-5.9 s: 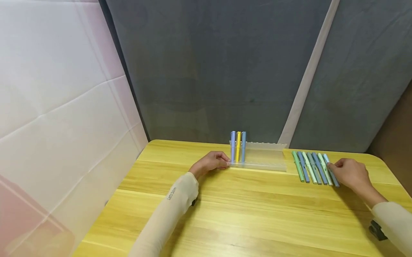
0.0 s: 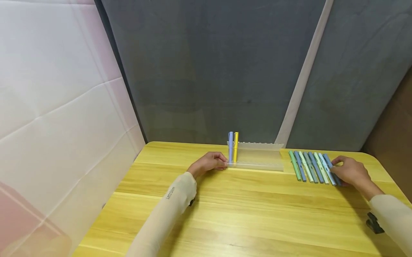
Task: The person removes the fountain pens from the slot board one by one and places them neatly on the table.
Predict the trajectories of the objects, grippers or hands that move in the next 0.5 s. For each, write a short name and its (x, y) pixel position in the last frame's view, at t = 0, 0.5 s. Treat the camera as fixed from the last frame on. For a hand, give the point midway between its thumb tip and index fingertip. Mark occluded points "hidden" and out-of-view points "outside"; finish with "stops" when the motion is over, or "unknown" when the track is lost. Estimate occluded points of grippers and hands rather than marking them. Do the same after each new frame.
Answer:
right hand: (323, 166) (317, 155)

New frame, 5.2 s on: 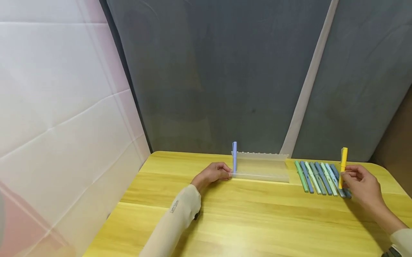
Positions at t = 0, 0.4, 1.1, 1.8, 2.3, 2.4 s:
yellow fountain pen: (342, 168) (350, 173) (346, 179) (346, 179) (342, 173) (342, 173)
right hand: (330, 171) (341, 173) (339, 179) (339, 180) (340, 175) (336, 171)

